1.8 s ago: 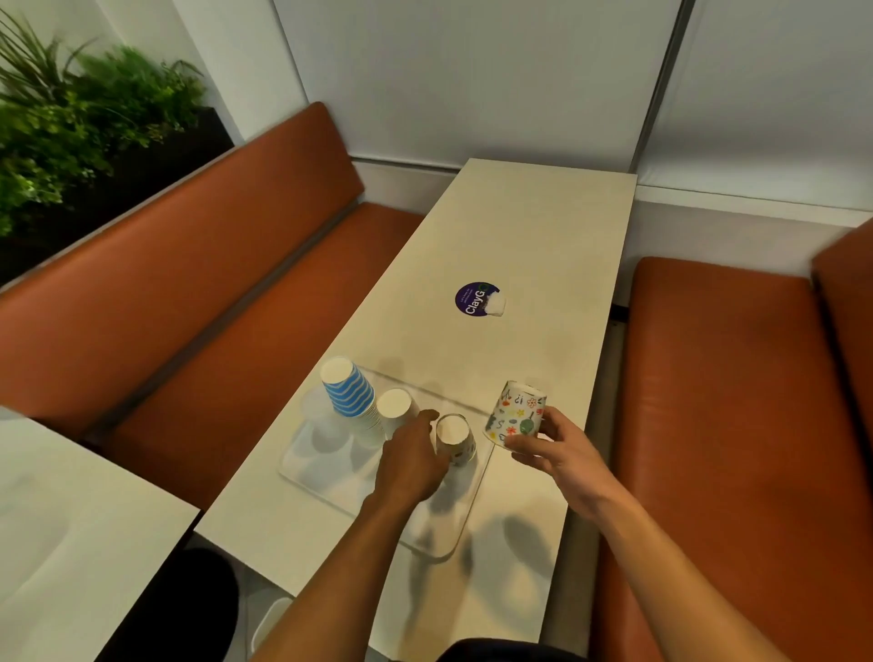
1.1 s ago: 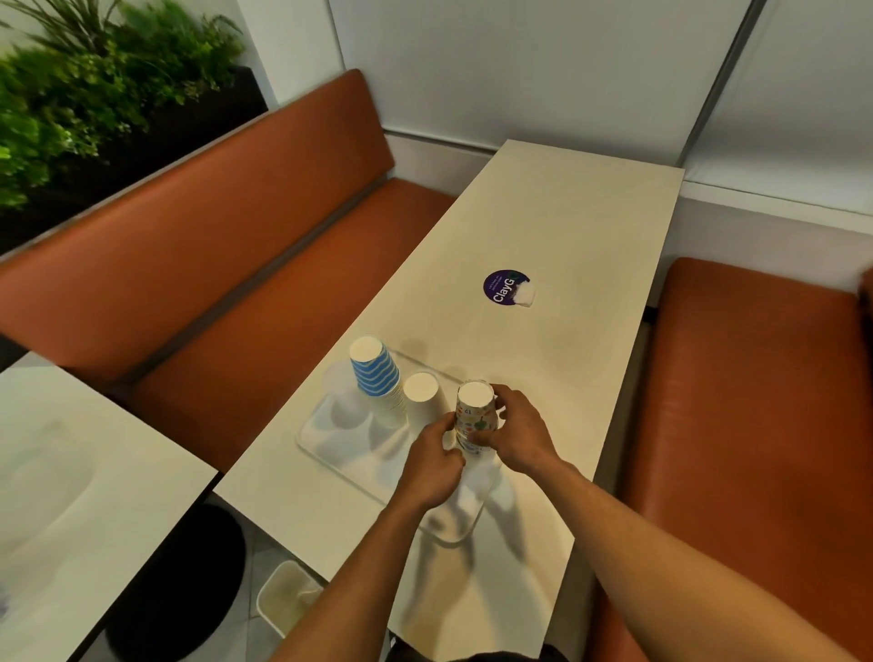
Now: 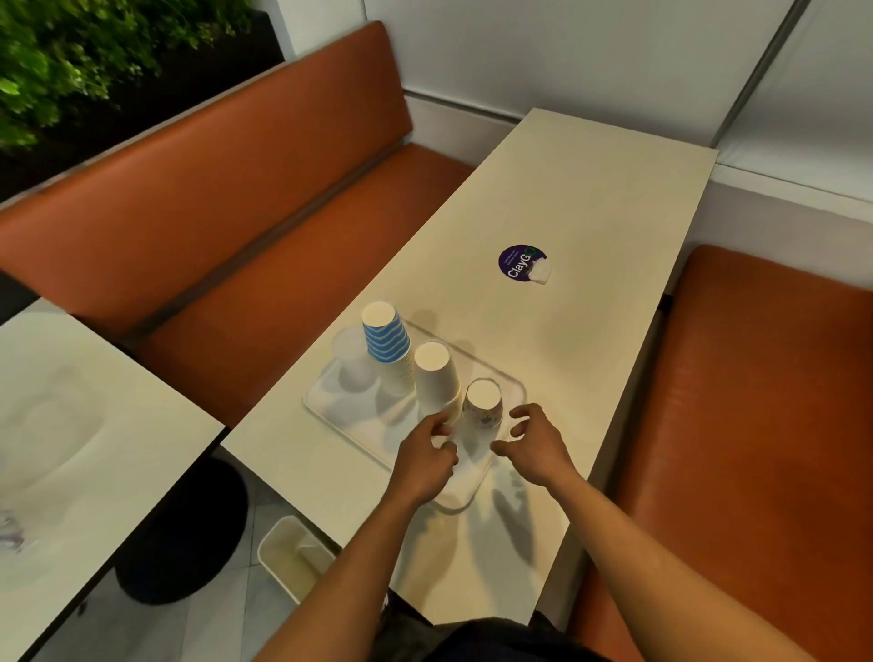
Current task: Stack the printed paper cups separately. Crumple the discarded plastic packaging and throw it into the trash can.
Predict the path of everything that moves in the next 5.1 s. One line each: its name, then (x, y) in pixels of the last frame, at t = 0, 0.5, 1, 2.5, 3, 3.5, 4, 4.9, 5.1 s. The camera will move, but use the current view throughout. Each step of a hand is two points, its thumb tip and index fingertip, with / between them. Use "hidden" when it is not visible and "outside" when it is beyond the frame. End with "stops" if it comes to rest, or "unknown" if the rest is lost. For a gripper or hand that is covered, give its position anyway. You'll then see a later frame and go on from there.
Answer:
plastic cup sleeve with purple print: (11, 530) (11, 530) (11, 530) outside outside outside outside outside outside
left hand: (445, 448)/(449, 417) (389, 489)/(400, 467) (205, 498)/(215, 482) outside outside outside outside outside outside
right hand: (492, 445)/(511, 417) (420, 468)/(428, 456) (227, 476)/(233, 466) outside (56, 553)/(37, 521) (103, 565)/(140, 499) outside outside outside

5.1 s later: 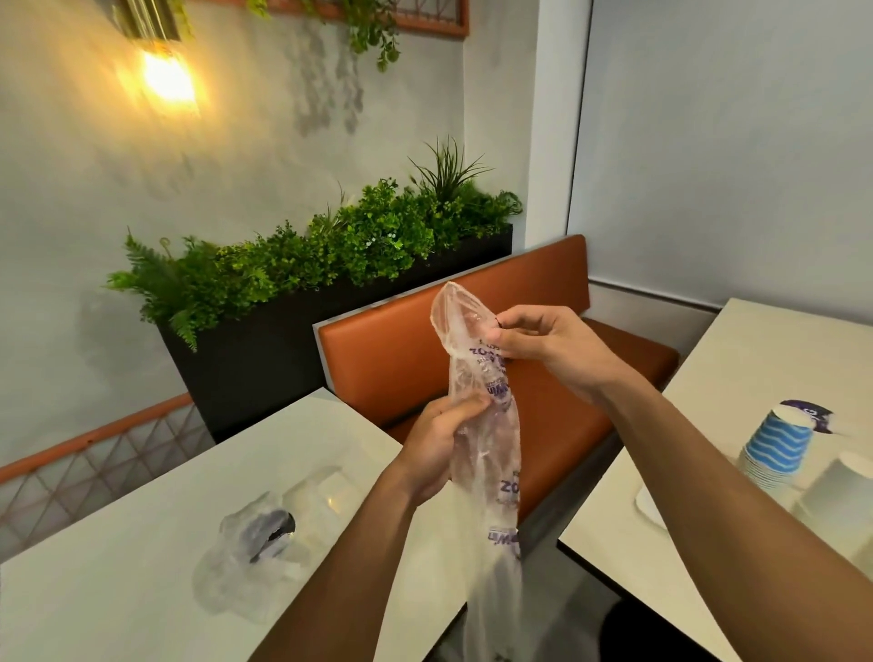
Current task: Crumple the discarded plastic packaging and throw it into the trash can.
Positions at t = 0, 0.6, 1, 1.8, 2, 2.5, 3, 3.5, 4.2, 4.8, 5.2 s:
plastic cup sleeve with purple print: (491, 464) (503, 416) (516, 423) (545, 461) (560, 505) (543, 492) (563, 495) (568, 482) (574, 480) (544, 505) (534, 509)
left hand: (490, 393)/(506, 391) (509, 413)/(505, 404) (530, 420)/(499, 391) (487, 445)/(481, 443) (521, 471)/(518, 453) (464, 419)/(496, 453) (525, 482)/(519, 448) (523, 492)/(519, 466) (510, 517)/(501, 516) (513, 428)/(554, 466) (526, 451)/(541, 458)
right hand: (491, 337)/(483, 332) (544, 252)/(542, 253) (550, 293)/(554, 295) (563, 454)/(556, 443) (565, 472)/(561, 458) (571, 453)/(565, 444) (590, 437)/(587, 427) (602, 437)/(597, 420) (626, 428)/(622, 415) (574, 440)/(578, 424) (564, 449)/(560, 435)

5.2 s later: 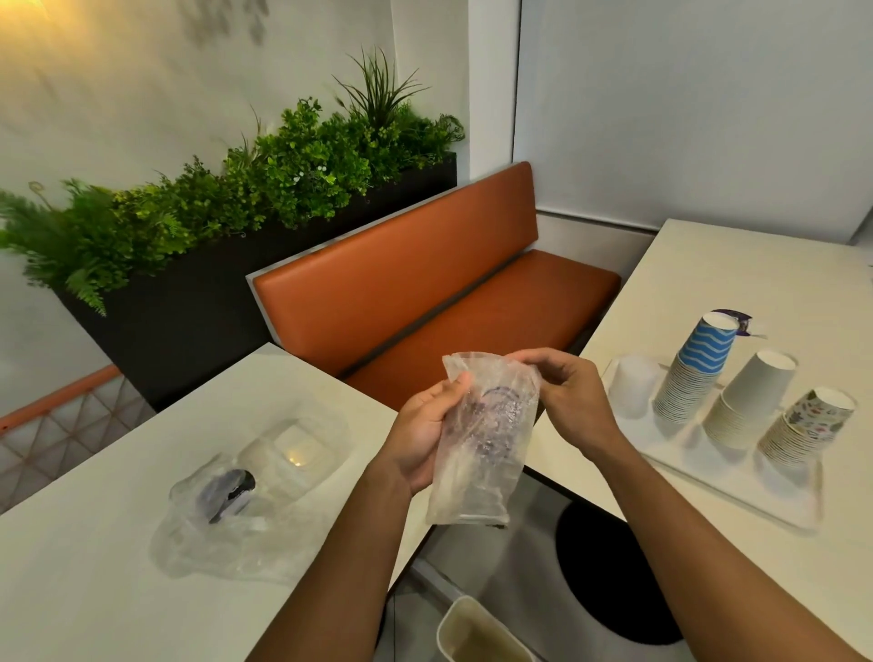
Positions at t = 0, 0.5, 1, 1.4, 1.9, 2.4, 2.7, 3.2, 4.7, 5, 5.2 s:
plastic cup sleeve with purple print: (483, 434) (495, 419) (523, 413) (554, 424) (542, 458) (448, 447) (416, 461) (437, 500) outside outside outside
left hand: (472, 380)/(488, 385) (447, 364)/(438, 360) (517, 408)/(511, 399) (519, 417)/(517, 399) (470, 450)/(486, 452) (417, 406)/(428, 401) (405, 470)/(411, 446) (439, 481)/(445, 480) (496, 660)/(491, 653) (495, 646)/(493, 653) (485, 641)/(481, 647)
right hand: (510, 373)/(505, 360) (530, 353)/(523, 344) (568, 352)/(539, 352) (546, 424)/(530, 410) (550, 417)/(548, 416) (447, 446)/(446, 413) (434, 461)/(436, 438) (468, 468)/(460, 490) outside/(524, 644) outside/(524, 646) (527, 644)/(529, 628)

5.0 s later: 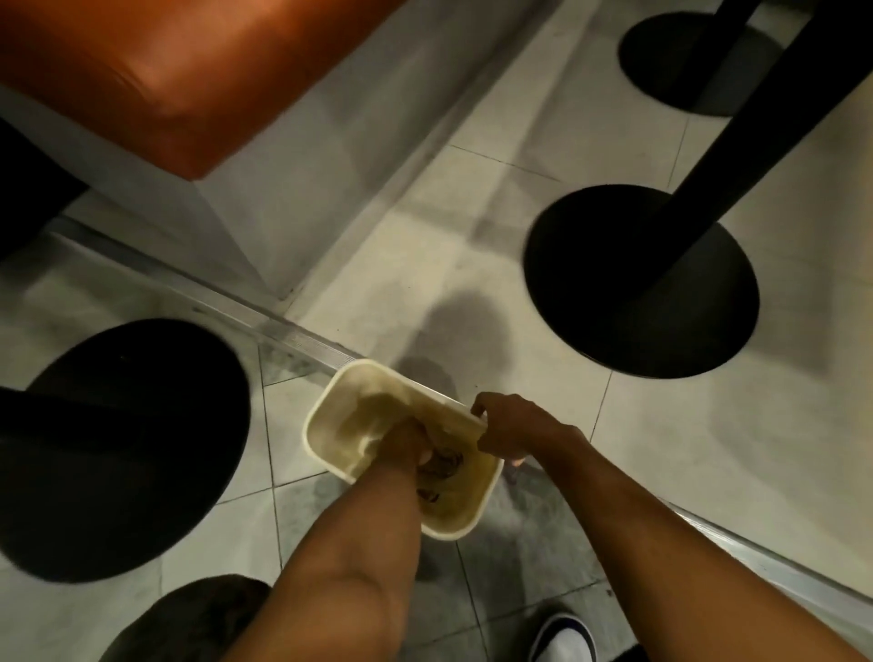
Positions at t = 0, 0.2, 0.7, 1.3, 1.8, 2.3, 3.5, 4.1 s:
plastic cup sleeve with purple print: (442, 467) (417, 467) stops
left hand: (430, 423)/(428, 431) (406, 421)/(401, 431) (259, 156)/(320, 149) unknown
right hand: (482, 443)/(479, 416) (485, 414)/(487, 386) unknown

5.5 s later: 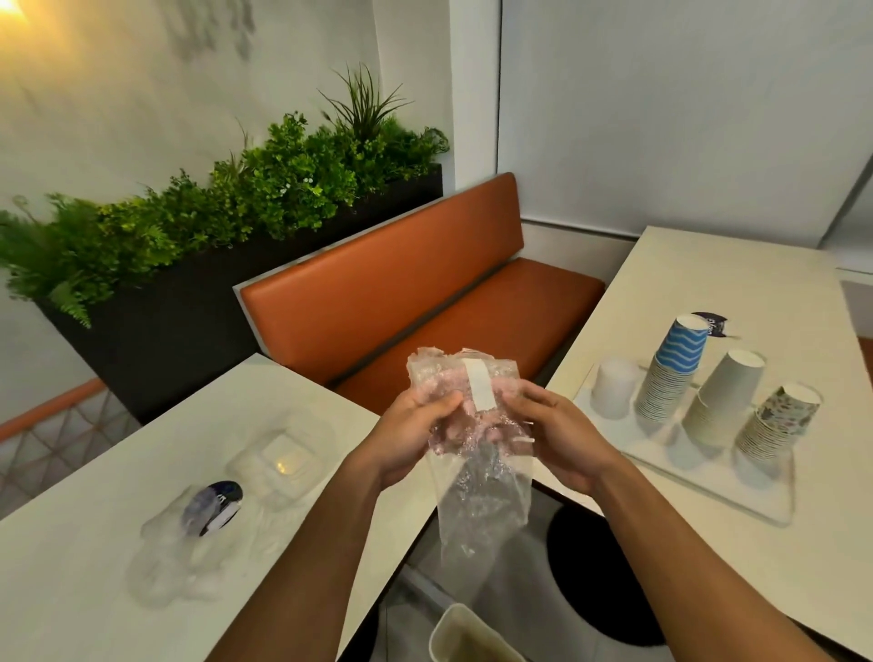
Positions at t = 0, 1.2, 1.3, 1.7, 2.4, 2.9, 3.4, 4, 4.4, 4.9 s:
clear plastic sleeve with white label: (477, 444) (550, 446) (562, 459) (553, 487) (472, 473) (454, 499) (483, 593) outside outside outside
left hand: (461, 398)/(474, 389) (529, 432)/(531, 407) (528, 441)/(541, 425) (528, 477)/(543, 463) (456, 427)/(453, 458) (454, 459)/(445, 492) (460, 601)/(463, 595) (487, 660)/(476, 655) (483, 637)/(476, 635) (428, 549)/(433, 545)
right hand: (503, 397)/(483, 389) (573, 457)/(549, 414) (588, 457)/(572, 432) (552, 444)/(533, 461) (475, 442)/(472, 448) (469, 485)/(469, 492) (506, 564)/(512, 579) (520, 659)/(520, 648) (510, 634)/(510, 629) (455, 525)/(454, 529)

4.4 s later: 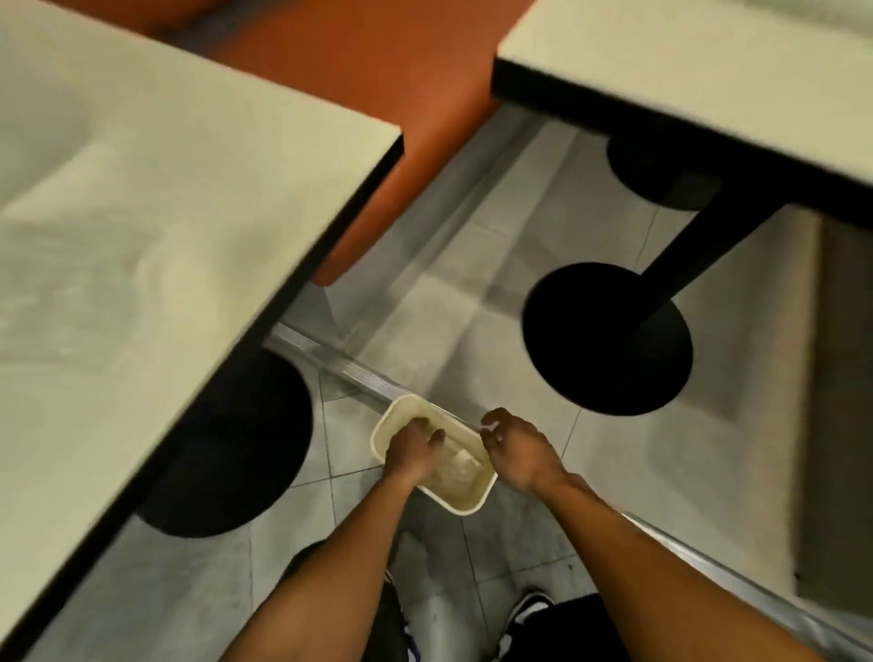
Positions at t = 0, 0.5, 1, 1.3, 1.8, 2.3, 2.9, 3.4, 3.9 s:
plain clear plastic wrapper: (68, 293) (68, 293) (68, 293) (36, 307) outside outside hidden hidden hidden
left hand: (443, 433)/(432, 430) (247, 276)/(263, 263) outside outside outside unknown
right hand: (485, 429)/(483, 422) (344, 187)/(350, 219) (39, 236)/(131, 285) (35, 276)/(136, 310) outside/(12, 239) unknown

